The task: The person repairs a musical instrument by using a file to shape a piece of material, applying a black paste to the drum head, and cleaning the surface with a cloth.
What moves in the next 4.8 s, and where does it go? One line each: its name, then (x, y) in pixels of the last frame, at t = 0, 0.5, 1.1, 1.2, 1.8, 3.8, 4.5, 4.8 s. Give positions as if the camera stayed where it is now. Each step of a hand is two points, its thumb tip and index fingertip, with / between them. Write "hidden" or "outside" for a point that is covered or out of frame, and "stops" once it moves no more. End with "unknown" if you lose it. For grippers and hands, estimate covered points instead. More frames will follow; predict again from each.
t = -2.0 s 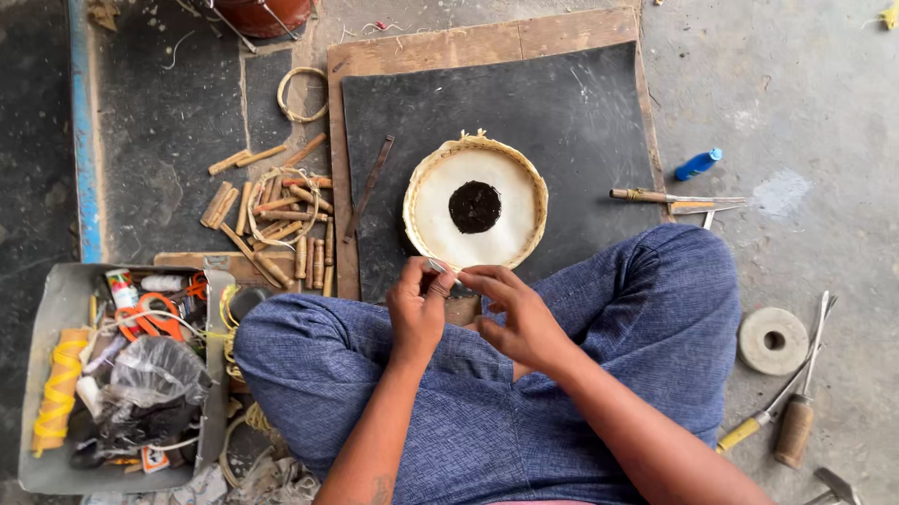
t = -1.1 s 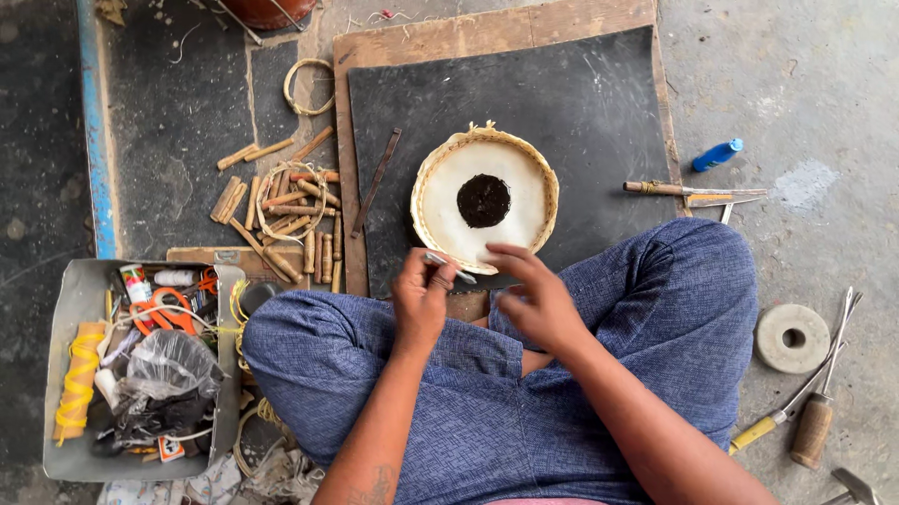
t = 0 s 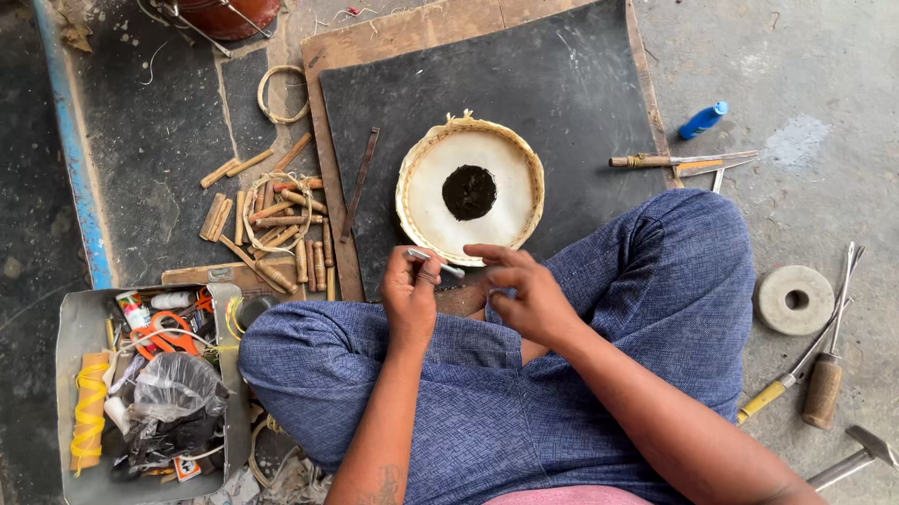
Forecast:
small metal hook bolt: (435, 262) (435, 263) (439, 266) (436, 265) (398, 262) (475, 179) (458, 180) (457, 168)
left hand: (436, 256)/(433, 258) (435, 256)/(431, 260) (436, 257)/(433, 261) (434, 256)/(431, 260) (384, 258)/(392, 262) (313, 228)/(300, 220) (435, 210)/(412, 176) (428, 208)/(409, 177)
right hand: (498, 305)/(465, 272) (495, 308)/(476, 297) (497, 311)/(469, 271) (495, 312)/(464, 285) (519, 275)/(498, 244) (474, 174)/(475, 163) (463, 178)/(451, 173) (468, 168)/(450, 165)

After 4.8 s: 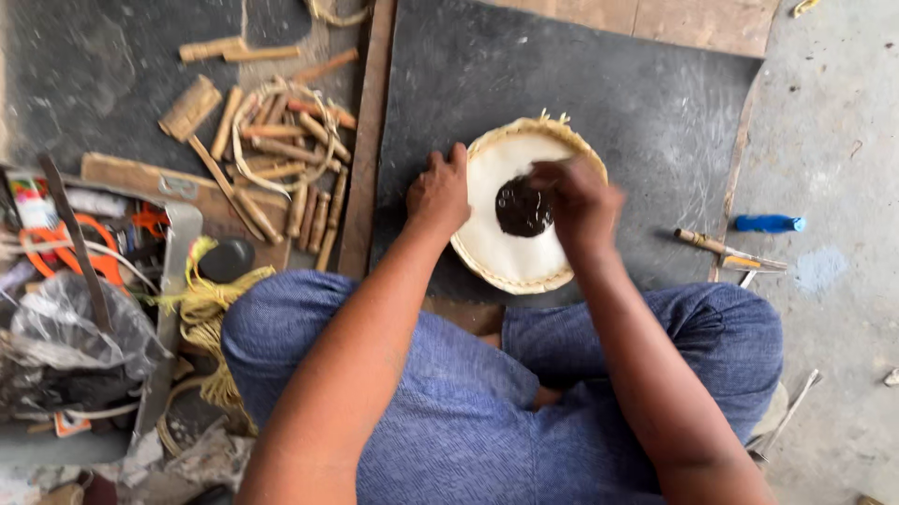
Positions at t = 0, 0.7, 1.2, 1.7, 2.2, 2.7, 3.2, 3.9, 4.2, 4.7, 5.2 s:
small metal hook bolt: (534, 181) (537, 175) (567, 160) (571, 178) (556, 208) (532, 222) (510, 218) (546, 189) (529, 191) (530, 188) (532, 201)
left hand: (461, 196)/(456, 153) (463, 205)/(453, 146) (462, 207)/(451, 139) (464, 207)/(450, 140) (467, 202)/(454, 139) (465, 201)/(451, 141) (463, 204)/(451, 145) (471, 210)/(456, 152) stops
right hand: (544, 185)/(529, 175) (555, 168)/(553, 164) (581, 163)/(571, 164) (579, 186)/(574, 180) (568, 210)/(559, 199) (561, 209)/(546, 202) (528, 214)/(519, 205) (562, 190)/(566, 186) (535, 206)/(530, 205) (536, 195)/(539, 195) (562, 187)/(551, 184)

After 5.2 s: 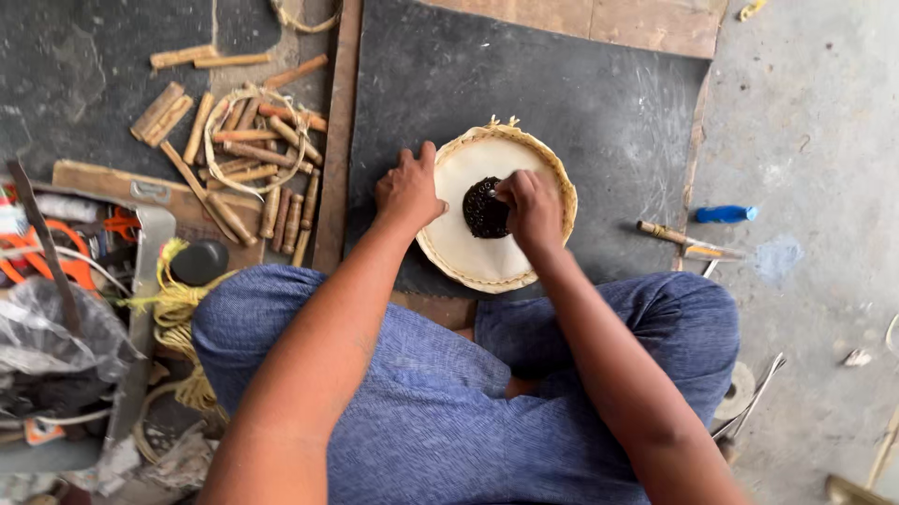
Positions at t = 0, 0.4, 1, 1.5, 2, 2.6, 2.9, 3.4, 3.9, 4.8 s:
small metal hook bolt: (499, 194) (528, 159) (536, 171) (526, 197) (505, 205) (522, 189) (525, 183) (507, 175) (510, 170) (520, 185)
left hand: (445, 208)/(427, 147) (445, 203)/(426, 142) (444, 203)/(427, 142) (447, 206)/(427, 142) (445, 207)/(428, 140) (443, 211)/(425, 148) (443, 207)/(426, 146) (442, 200)/(424, 137) (443, 199)/(422, 136) (430, 184)/(443, 154)
right hand: (526, 179)/(516, 177) (535, 169)/(534, 170) (545, 178)/(540, 175) (529, 202)/(531, 201) (510, 209)/(509, 211) (528, 195)/(520, 195) (546, 181)/(534, 190) (513, 181)/(513, 180) (527, 167)/(523, 171) (533, 183)/(534, 185)

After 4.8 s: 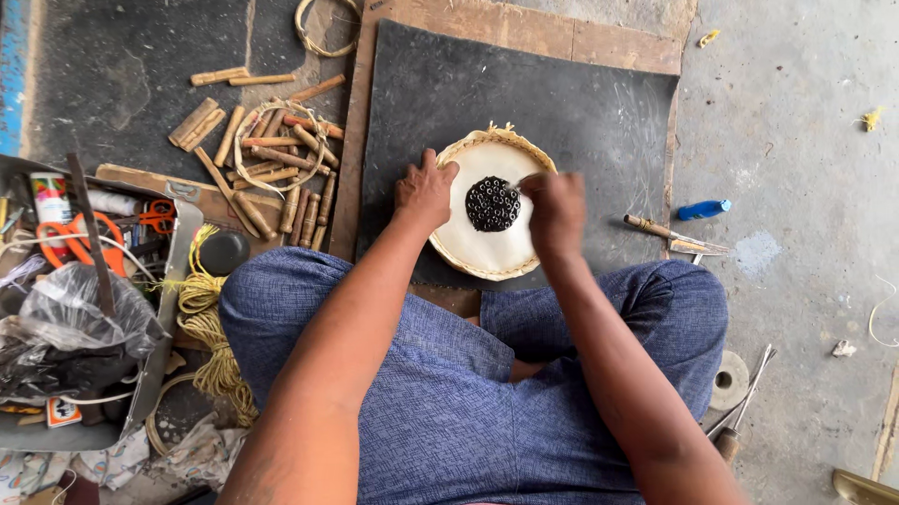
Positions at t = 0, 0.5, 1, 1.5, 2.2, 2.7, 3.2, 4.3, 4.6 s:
small metal hook bolt: (518, 187) (513, 167) (526, 186) (447, 198) (428, 195) (425, 190) (419, 185) (161, 240) hidden
long flat rusty file: (91, 233) (91, 233) (91, 233) (91, 233) (91, 233) (91, 233) (91, 233) (112, 214) (102, 224)
left hand: (438, 198)/(449, 172) (437, 195)/(448, 172) (507, 222)/(508, 195) (456, 204)/(455, 209) (445, 202)/(442, 209) (436, 196)/(436, 201) (433, 194)/(430, 200) (162, 235)/(147, 250) (115, 242)/(107, 247)
right hand: (529, 185)/(531, 185) (525, 176)/(521, 175) (511, 186)/(521, 165) (479, 243)/(494, 212) (474, 250)/(474, 217) (484, 256)/(462, 212) (478, 256)/(456, 221) (507, 234)/(497, 213) (509, 230)/(498, 211)

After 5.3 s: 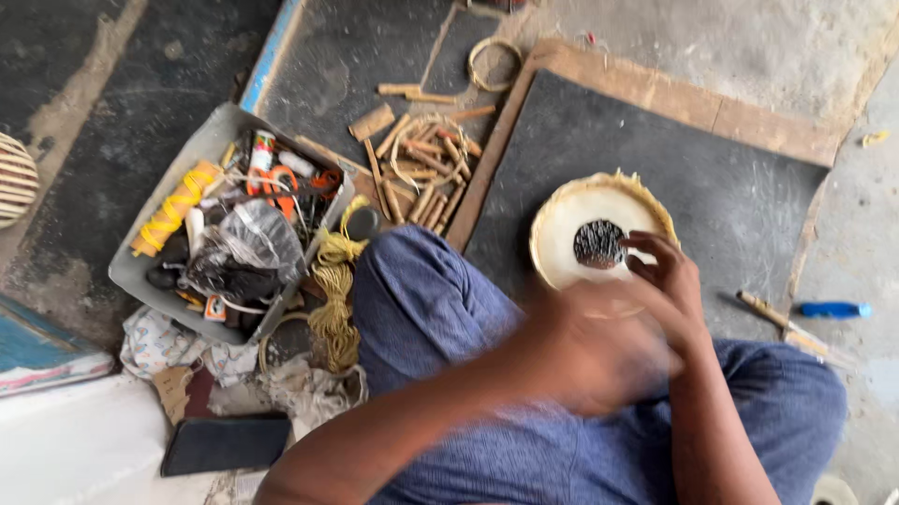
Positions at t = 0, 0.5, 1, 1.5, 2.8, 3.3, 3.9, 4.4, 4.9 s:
round drum head with black centre: (603, 244) (603, 244) (603, 244) (603, 244) (603, 244) (603, 244) (592, 256) (572, 247) (561, 243)
twisted pale rawhide loop: (428, 151) (428, 151) (428, 151) (394, 166) (355, 213) stops
left hand: (561, 277)/(578, 271) (723, 423)/(737, 408) (617, 252)/(624, 222) (439, 162)/(450, 143) (496, 193)/(490, 192) (517, 207)/(505, 204) (513, 226)/(500, 215) (506, 205)/(505, 191) (495, 202)/(492, 189)
right hand: (629, 256)/(627, 236) (633, 239)/(629, 221) (647, 248)/(641, 231) (640, 244)/(635, 232) (698, 252)/(701, 268) (739, 306)/(735, 297) (698, 292)/(691, 291) (682, 298)/(677, 285) (677, 292)/(671, 282)

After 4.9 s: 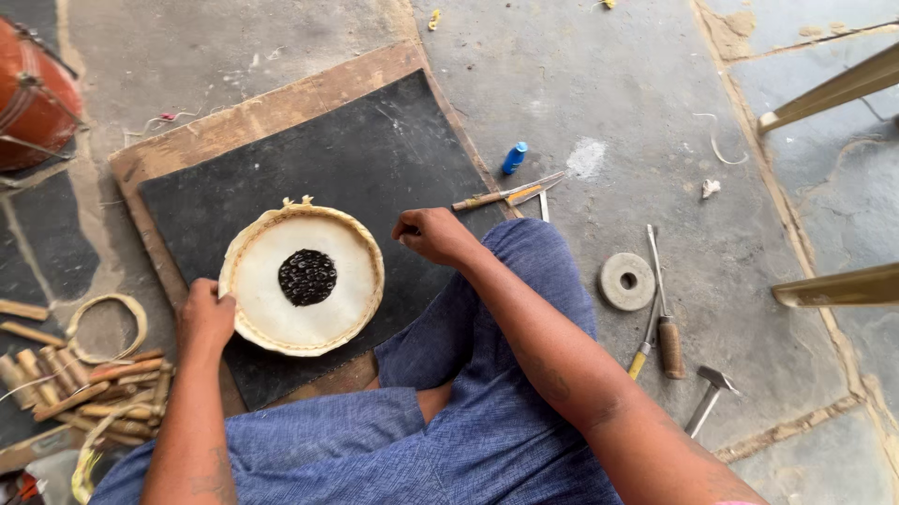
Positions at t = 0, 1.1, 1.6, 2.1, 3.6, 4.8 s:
round drum head with black centre: (305, 278) (312, 242) (313, 244) (309, 244) (300, 253) (311, 242)
left hand: (231, 295)/(218, 286) (224, 258)/(218, 244) (210, 252)/(208, 242) (212, 254)/(211, 241) (217, 277)/(201, 269) (217, 259)/(206, 249)
right hand: (403, 237)/(395, 233) (414, 213)/(413, 211) (401, 217)/(401, 215) (404, 216)/(406, 212) (391, 235)/(404, 233) (380, 215)/(377, 215)

